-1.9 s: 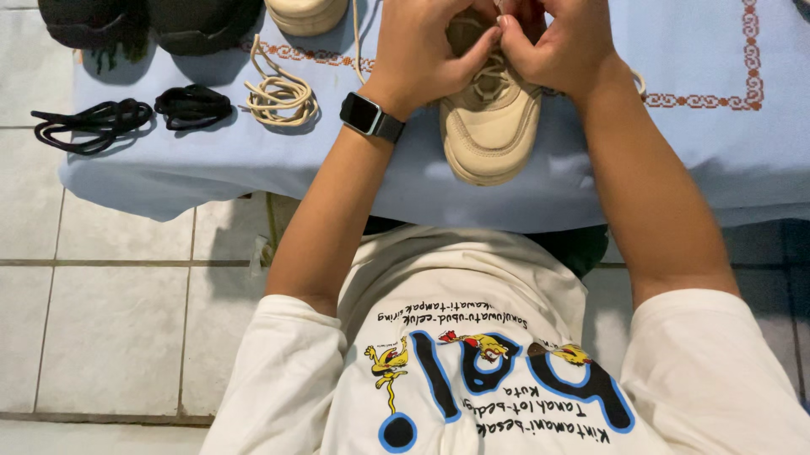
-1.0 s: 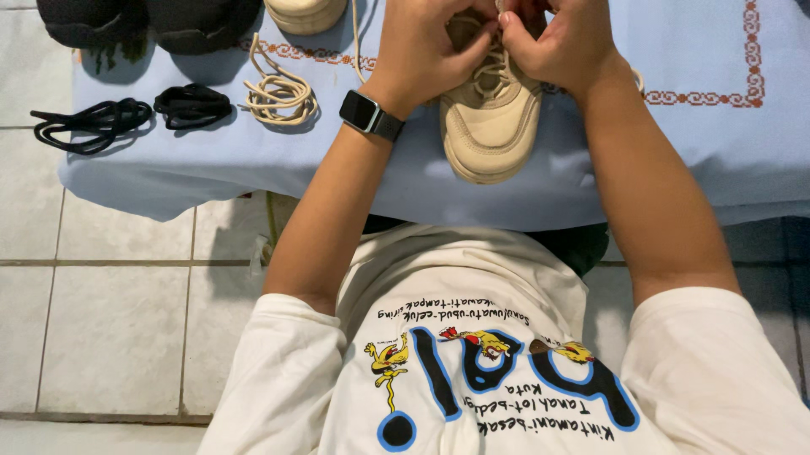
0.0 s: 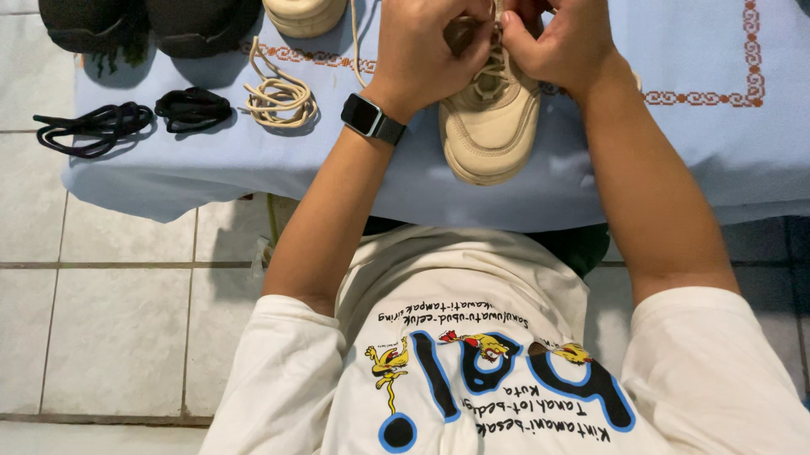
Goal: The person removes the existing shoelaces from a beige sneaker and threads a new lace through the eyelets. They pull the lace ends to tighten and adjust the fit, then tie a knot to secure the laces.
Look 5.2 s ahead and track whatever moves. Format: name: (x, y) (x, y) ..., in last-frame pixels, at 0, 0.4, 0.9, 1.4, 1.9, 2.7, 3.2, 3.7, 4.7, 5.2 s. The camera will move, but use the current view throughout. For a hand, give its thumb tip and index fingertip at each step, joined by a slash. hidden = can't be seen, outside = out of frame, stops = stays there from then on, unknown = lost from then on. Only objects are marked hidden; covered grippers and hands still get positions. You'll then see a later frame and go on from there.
left hand: (488, 26)/(482, 17) (480, 30)/(473, 18) (489, 25)/(480, 16) (474, 26)/(467, 13) (477, 26)/(466, 19) (479, 27)/(473, 12) (468, 31)/(454, 19) (491, 23)/(484, 13) (480, 29)/(480, 3) (490, 20)/(480, 14)

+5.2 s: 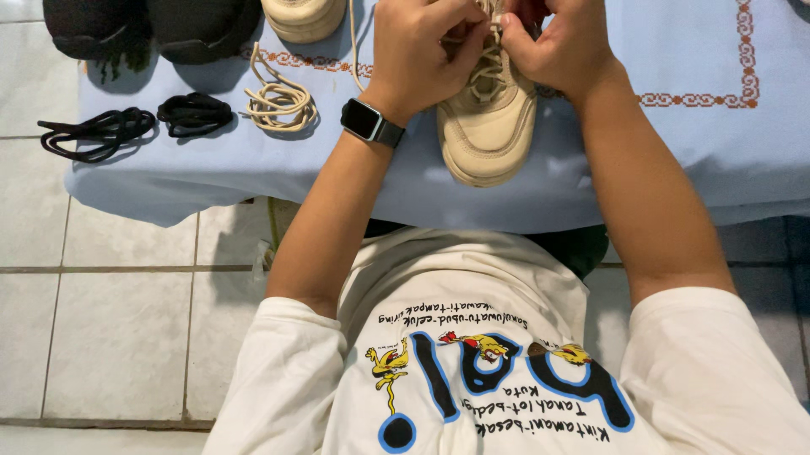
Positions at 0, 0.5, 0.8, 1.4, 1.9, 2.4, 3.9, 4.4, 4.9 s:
left hand: (485, 25)/(476, 19) (469, 12)/(455, 15) (465, 10)/(451, 14) (468, 11)/(451, 11) (448, 3)/(433, 8) (485, 22)/(483, 9) (452, 5)/(437, 8) (483, 24)/(479, 14) (477, 23)/(466, 14)

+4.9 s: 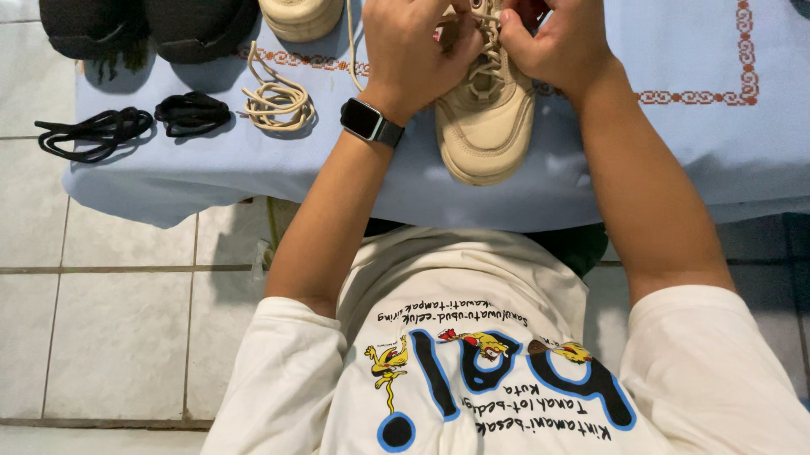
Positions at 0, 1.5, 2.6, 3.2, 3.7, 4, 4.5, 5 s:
left hand: (474, 21)/(463, 12) (467, 26)/(458, 15) (478, 17)/(471, 13) (460, 20)/(448, 15) (466, 26)/(451, 7) (475, 27)/(475, 15) (467, 31)/(455, 30) (463, 40)/(454, 19)

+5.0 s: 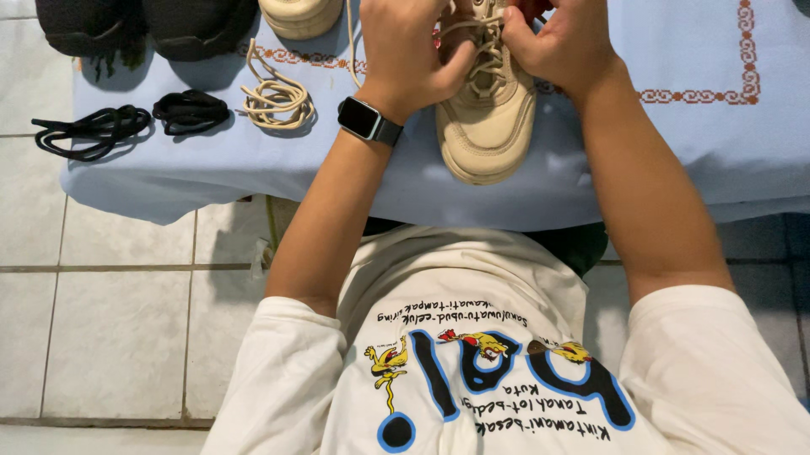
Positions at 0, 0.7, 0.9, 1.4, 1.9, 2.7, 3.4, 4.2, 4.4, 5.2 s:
left hand: (465, 38)/(456, 17) (470, 25)/(459, 21) (465, 25)/(456, 23) (485, 23)/(471, 8) (485, 10)/(475, 2) (485, 16)/(479, 5) outside/(441, 1) outside/(422, 1) (469, 24)/(486, 12) (478, 25)/(475, 14)
right hand: (518, 14)/(517, 12) (517, 15)/(517, 14) (517, 15)/(518, 12) (516, 14)/(519, 14) (514, 13)/(521, 14) (519, 15)/(519, 15) (518, 15)/(517, 14) (516, 17)/(515, 14) (515, 15)/(517, 15) (493, 31)/(491, 28)

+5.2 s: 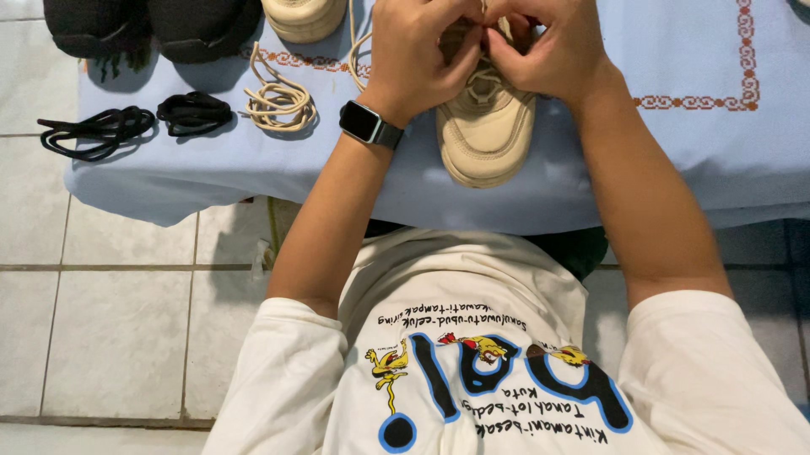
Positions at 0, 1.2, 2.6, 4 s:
right hand: (494, 34)/(493, 31) (503, 31)/(512, 31) (494, 30)/(505, 29) (530, 13)/(535, 13)

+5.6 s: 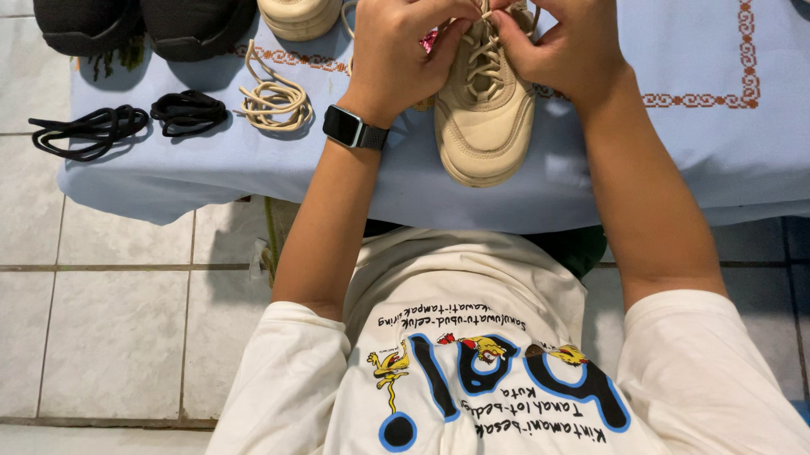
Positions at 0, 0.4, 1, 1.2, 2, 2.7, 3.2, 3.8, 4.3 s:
beige sneaker: (485, 99) (484, 99) (479, 82) (475, 76) (474, 64) stops
beige shoelace: (485, 53) (485, 51) (483, 46) (475, 46) (479, 36) (484, 35) (481, 40) (487, 39) (483, 44)

